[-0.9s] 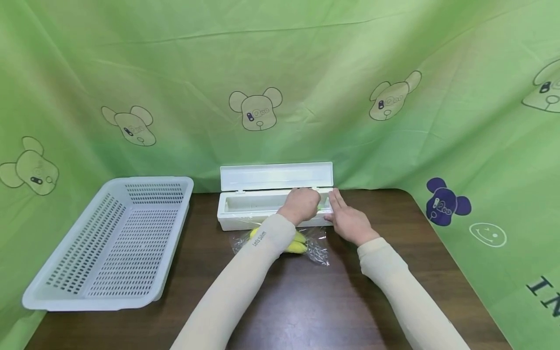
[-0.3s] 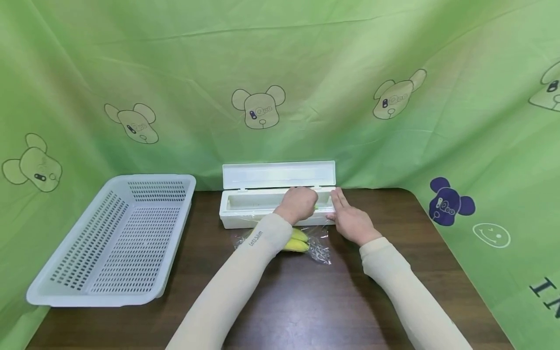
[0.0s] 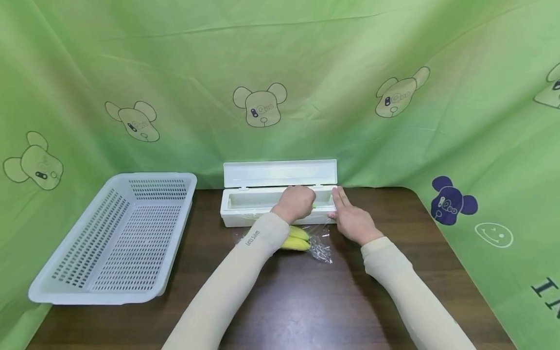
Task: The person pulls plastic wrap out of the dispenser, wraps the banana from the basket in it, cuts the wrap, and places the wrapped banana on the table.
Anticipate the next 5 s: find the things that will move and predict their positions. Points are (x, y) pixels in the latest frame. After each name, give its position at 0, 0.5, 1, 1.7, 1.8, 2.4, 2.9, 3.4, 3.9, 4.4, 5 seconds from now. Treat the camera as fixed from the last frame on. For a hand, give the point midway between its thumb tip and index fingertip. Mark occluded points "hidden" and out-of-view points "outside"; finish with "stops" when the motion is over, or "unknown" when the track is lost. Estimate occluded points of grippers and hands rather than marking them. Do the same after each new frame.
small green slide cutter: (313, 206) (307, 207) (302, 207) (291, 207) (290, 207) (281, 207) (273, 207) (266, 208) (260, 208) (255, 208) (252, 209)
left hand: (323, 205) (317, 205) (312, 205) (302, 207) (301, 206) (293, 207) (285, 208) (276, 208) (272, 209) (265, 209) (261, 207)

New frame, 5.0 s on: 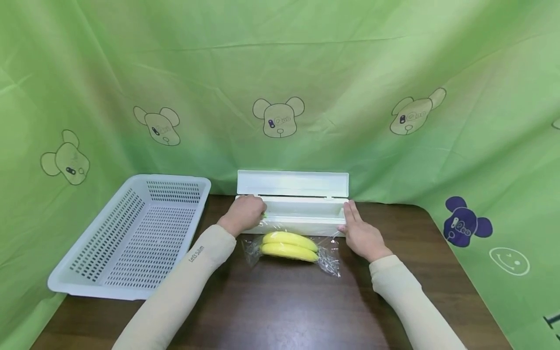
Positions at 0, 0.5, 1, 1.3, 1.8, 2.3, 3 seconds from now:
small green slide cutter: (263, 216) (261, 215) (258, 214) (253, 213) (247, 214) (244, 212) hidden
left hand: (272, 214) (270, 214) (267, 214) (262, 213) (255, 214) (249, 214) (257, 218)

